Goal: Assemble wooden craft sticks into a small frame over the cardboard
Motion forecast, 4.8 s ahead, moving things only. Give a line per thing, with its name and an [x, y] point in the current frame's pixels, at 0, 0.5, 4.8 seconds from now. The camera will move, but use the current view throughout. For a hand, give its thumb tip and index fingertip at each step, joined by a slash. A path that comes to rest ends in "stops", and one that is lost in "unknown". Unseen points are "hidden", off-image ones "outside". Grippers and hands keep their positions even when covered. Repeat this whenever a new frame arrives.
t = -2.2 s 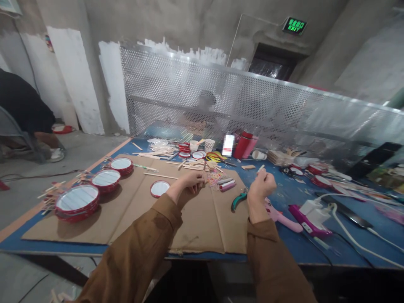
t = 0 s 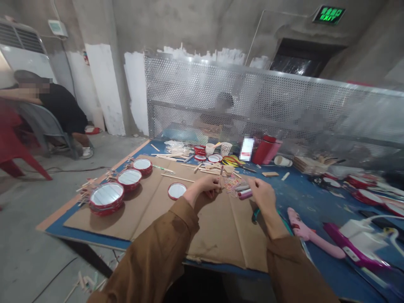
flat wooden craft stick: [246, 178] [247, 190] hidden
right hand: [249, 178]/[253, 189] [252, 191]/[248, 193] unknown

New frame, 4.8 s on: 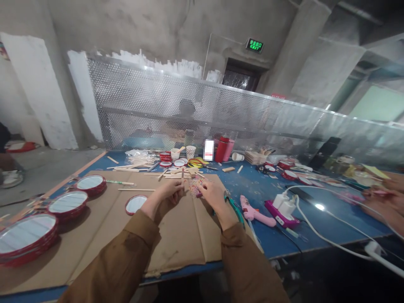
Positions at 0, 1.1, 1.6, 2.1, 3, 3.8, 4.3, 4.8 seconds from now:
flat wooden craft stick: hidden [180, 152] [181, 149] [193, 159] [191, 176] [193, 174] [193, 177] [211, 174]
left hand: [187, 189]/[183, 192] [189, 192]/[185, 195] [189, 189]/[184, 193] [182, 172]/[180, 180] [184, 179]/[184, 183] [185, 176]/[185, 182] [189, 177]/[189, 182] [181, 173]/[180, 180]

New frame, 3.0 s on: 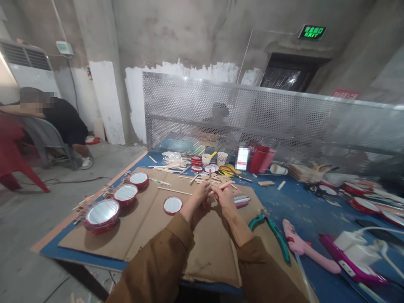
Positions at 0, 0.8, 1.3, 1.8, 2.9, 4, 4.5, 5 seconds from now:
small wooden stick frame: [210, 183] [213, 188] [214, 187] [207, 188] [208, 184] [210, 185] [213, 186] [217, 190]
flat wooden craft stick: [223, 185] [226, 184] [226, 187] [246, 187] [223, 188] [231, 177] [227, 182] [227, 189]
left hand: [215, 187]/[214, 191] [216, 184]/[216, 190] [221, 185]/[220, 191] [213, 181]/[210, 187] [214, 183]/[212, 189] [216, 189]/[215, 192] [216, 192]/[215, 196] [217, 196]/[216, 197]
right hand: [211, 185]/[215, 193] [214, 186]/[219, 193] [218, 184]/[218, 191] [237, 177]/[243, 186] [222, 187]/[225, 182] [228, 170]/[226, 174] [229, 173]/[231, 182] unknown

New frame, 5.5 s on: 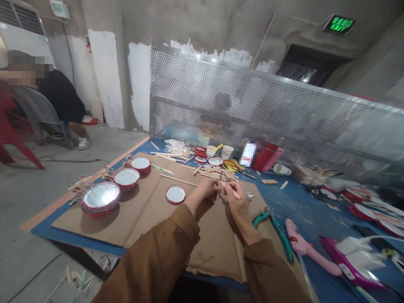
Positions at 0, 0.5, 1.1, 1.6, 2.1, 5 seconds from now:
flat wooden craft stick: [232, 191] [232, 191] [233, 191] [229, 191] [230, 190] [235, 179]
right hand: [227, 183]/[225, 188] [225, 182]/[224, 187] [228, 183]/[227, 186] [222, 183]/[223, 187] [224, 183]/[223, 186] [234, 176]/[236, 181]

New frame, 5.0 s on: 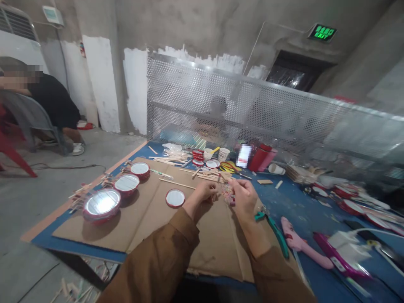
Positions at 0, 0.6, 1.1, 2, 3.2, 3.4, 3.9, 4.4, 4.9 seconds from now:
flat wooden craft stick: [232, 181] [226, 194] stops
right hand: [232, 178]/[233, 183] [220, 188]/[220, 191] stops

